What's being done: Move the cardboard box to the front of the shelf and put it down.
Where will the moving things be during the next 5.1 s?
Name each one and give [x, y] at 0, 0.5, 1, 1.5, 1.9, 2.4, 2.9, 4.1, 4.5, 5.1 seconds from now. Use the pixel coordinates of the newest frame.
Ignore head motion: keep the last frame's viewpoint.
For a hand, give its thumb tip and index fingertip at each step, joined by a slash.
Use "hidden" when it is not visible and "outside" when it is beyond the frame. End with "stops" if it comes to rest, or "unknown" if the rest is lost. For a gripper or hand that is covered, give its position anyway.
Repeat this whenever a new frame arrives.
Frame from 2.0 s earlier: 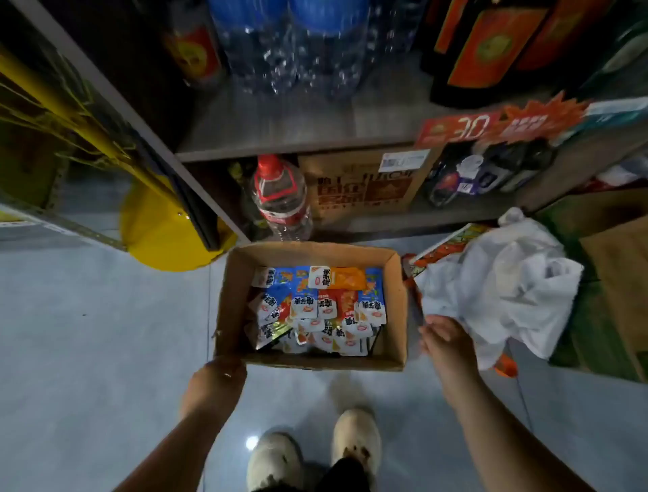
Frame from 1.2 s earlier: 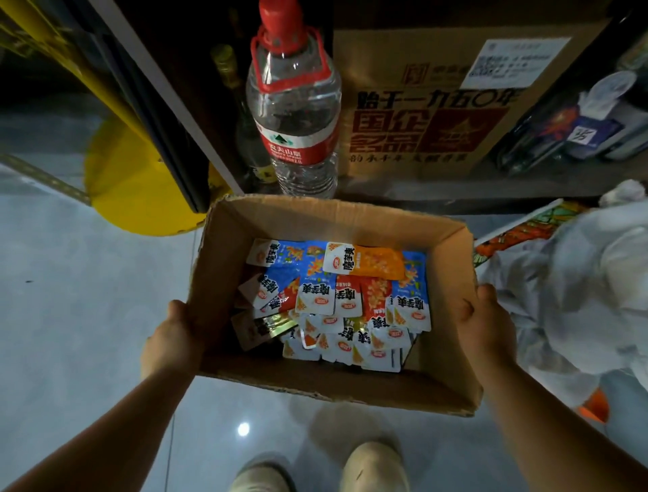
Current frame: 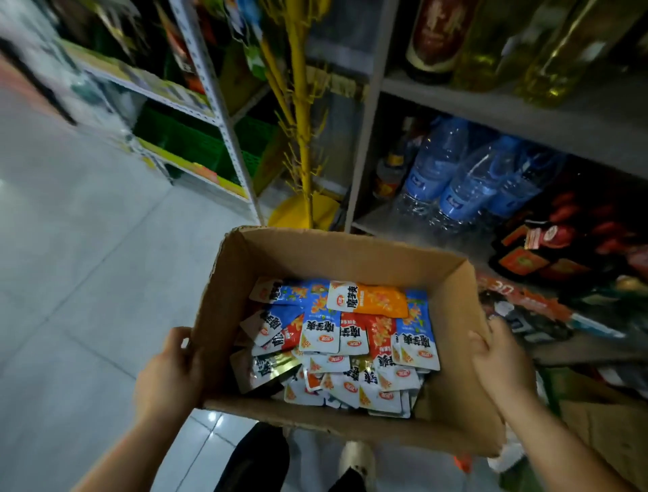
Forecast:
open cardboard box: [344, 338] [210, 328] outside outside outside outside outside outside outside outside
orange snack packet: [368, 299] [213, 296] outside outside outside outside outside outside outside outside
blue snack packet: [320, 320] [183, 340] outside outside outside outside outside outside outside outside
bunch of red snack packets: [353, 334] [223, 333] outside outside outside outside outside outside outside outside
bunch of mostly blue snack packets: [278, 307] [106, 369] outside outside outside outside outside outside outside outside
left hand: [196, 349]/[194, 334] [7, 454]/[2, 444] outside outside outside outside outside outside outside outside
right hand: [470, 333]/[475, 338] [327, 251]/[335, 249] [12, 183]/[31, 175] outside outside outside outside outside outside outside

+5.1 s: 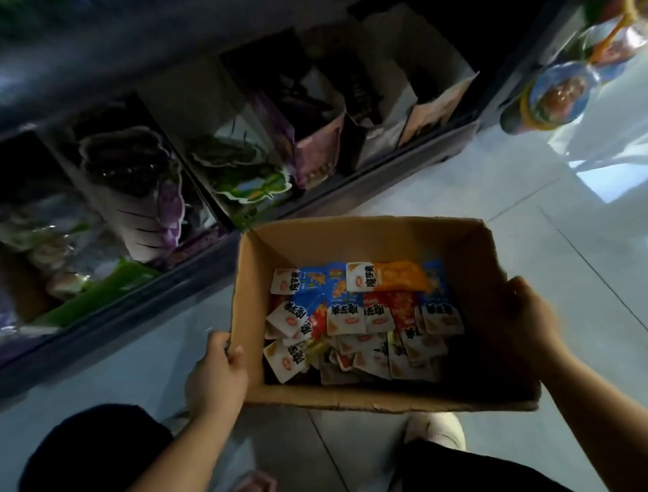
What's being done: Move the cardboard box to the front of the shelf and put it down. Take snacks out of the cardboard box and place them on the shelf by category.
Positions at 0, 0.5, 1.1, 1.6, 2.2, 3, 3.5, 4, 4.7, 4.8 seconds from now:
open cardboard box: [377, 314] [345, 310] [303, 347] [262, 353] [186, 379] [175, 364] stops
orange snack packet: [387, 276] [353, 275] [313, 303] [277, 308] [208, 323] [241, 299] [215, 339] [220, 346] [200, 369] [204, 368]
blue snack packet: [344, 302] [323, 302] [291, 322] [264, 328] [200, 350] [218, 337] hidden hidden hidden hidden
bunch of red snack packets: [378, 312] [352, 302] [320, 320] [295, 329] [231, 343] [248, 333] hidden hidden [213, 323] [217, 325]
bunch of mostly blue snack packets: [301, 296] [286, 304] [246, 341] [212, 341] [147, 375] [170, 356] stops
left hand: [232, 346]/[225, 338] [240, 354]/[230, 349] [203, 382]/[201, 377] [159, 356]/[154, 340] [93, 395]/[66, 371] [117, 376]/[88, 352] [113, 377]/[84, 356] [115, 375]/[86, 353] stops
right hand: [497, 310]/[500, 299] [440, 280]/[442, 274] [418, 300]/[421, 254] [359, 291]/[367, 277] [278, 302]/[279, 268] [243, 307]/[232, 296] [218, 362]/[213, 357] [207, 345]/[233, 294] [196, 358]/[212, 304] [198, 352]/[220, 307]

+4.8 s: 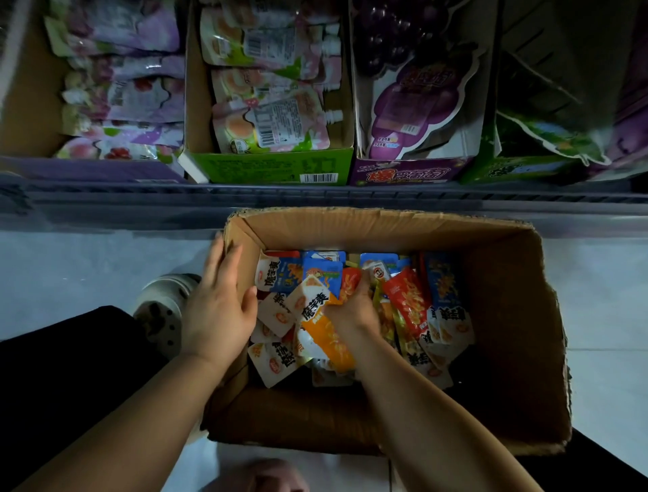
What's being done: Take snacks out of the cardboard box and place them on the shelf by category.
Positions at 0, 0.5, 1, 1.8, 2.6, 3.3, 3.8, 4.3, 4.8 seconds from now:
orange snack packet: [322, 325] [349, 319] [446, 311] outside [546, 99] hidden hidden hidden hidden
blue snack packet: hidden [330, 312] [400, 282] [545, 121] hidden hidden hidden hidden hidden
bunch of red snack packets: [350, 282] [376, 286] [502, 256] hidden hidden hidden hidden hidden hidden
left hand: [253, 282]/[234, 236] [252, 280]/[232, 235] [341, 250]/[309, 189] unknown
right hand: [327, 304]/[369, 265] [350, 303]/[352, 298] [453, 291]/[450, 274] unknown

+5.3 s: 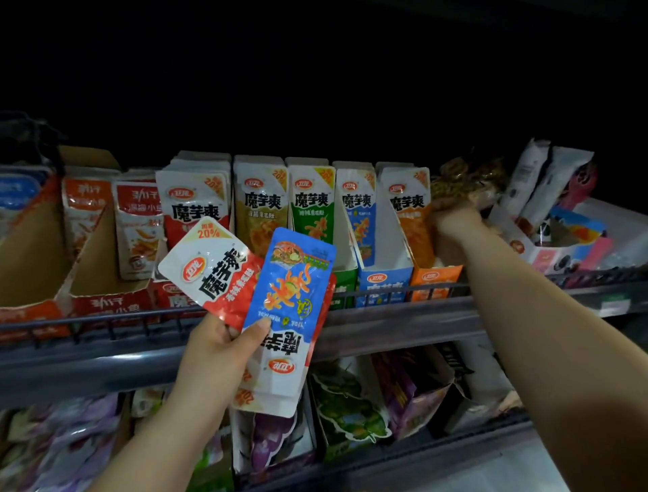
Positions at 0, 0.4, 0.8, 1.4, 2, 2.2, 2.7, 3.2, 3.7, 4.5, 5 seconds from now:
blue snack packet: [289, 312] [287, 317] [281, 328] [231, 398] [207, 408] [212, 409] [303, 297] [401, 175] [395, 193] [362, 202] [363, 203]
bunch of red snack packets: [218, 279] [223, 283] [193, 297] [87, 391] [42, 442] [44, 442] [82, 426] [168, 411] [208, 403] [198, 361] [202, 362]
left hand: [268, 313]/[266, 310] [269, 319]/[267, 314] [256, 338]/[256, 326] [161, 412]/[168, 412] [92, 442]/[82, 447] [90, 443]/[86, 444] [104, 432]/[95, 429] [188, 417]/[185, 424] [223, 410]/[221, 414] [221, 368]/[215, 385] [222, 371]/[221, 381]
right hand: [425, 212]/[424, 211] [423, 222]/[434, 200] [377, 260]/[385, 242] [217, 436]/[225, 433] [197, 431]/[191, 433] [195, 438]/[219, 412] [331, 264]/[325, 271] [420, 121]/[425, 120] [394, 147]/[402, 116] [368, 182]/[364, 167] [368, 189]/[376, 155]

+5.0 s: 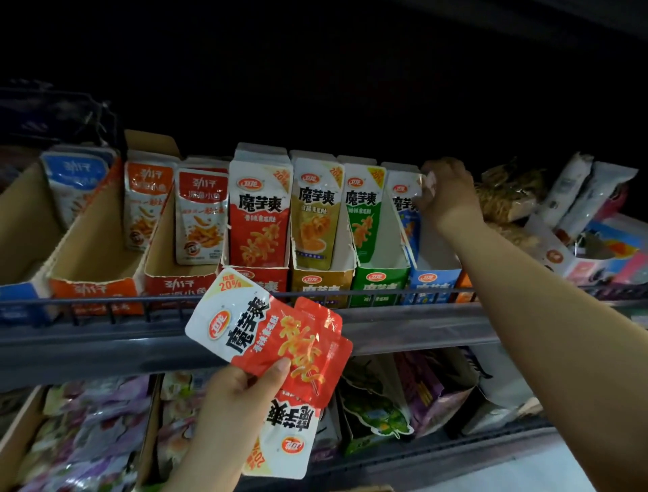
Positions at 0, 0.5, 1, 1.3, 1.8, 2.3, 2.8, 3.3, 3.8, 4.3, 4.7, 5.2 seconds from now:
bunch of red snack packets: [273, 345] [247, 415] [243, 433] [270, 419] [277, 450] [262, 426] [223, 471] [236, 399] [301, 165] [253, 209] [262, 212] [260, 218]
left hand: [291, 354]/[294, 363] [259, 423]/[261, 425] [249, 445]/[246, 435] [252, 470]/[238, 416] [227, 474]/[237, 432] [244, 453]/[217, 378] [221, 430]/[212, 413] [212, 377]/[213, 331] [200, 356]/[158, 291] [213, 395]/[180, 330] [202, 359]/[160, 295] [193, 361]/[155, 294]
right hand: [417, 191]/[426, 159] [301, 428]/[321, 405] [287, 433]/[301, 433] [311, 428]/[318, 444] [323, 432]/[335, 442] [311, 432]/[323, 445] [240, 466]/[253, 434] [247, 396]/[248, 400] [309, 184]/[310, 192] [272, 221]/[275, 223] [265, 200]/[290, 178] [277, 204]/[304, 178]

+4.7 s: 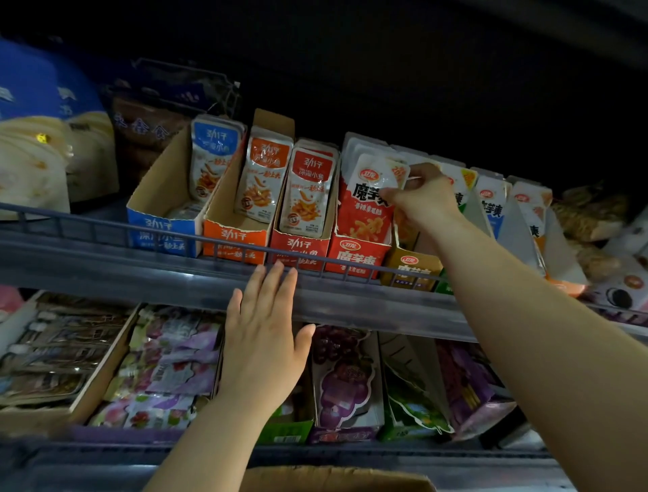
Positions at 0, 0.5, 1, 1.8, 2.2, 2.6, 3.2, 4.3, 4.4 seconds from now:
left hand: [316, 310]/[292, 249] [312, 309]/[290, 247] [266, 455]/[267, 430] outside outside outside outside outside outside
right hand: [379, 183]/[399, 168] [391, 188]/[415, 169] [347, 459]/[349, 471] outside outside outside outside outside outside

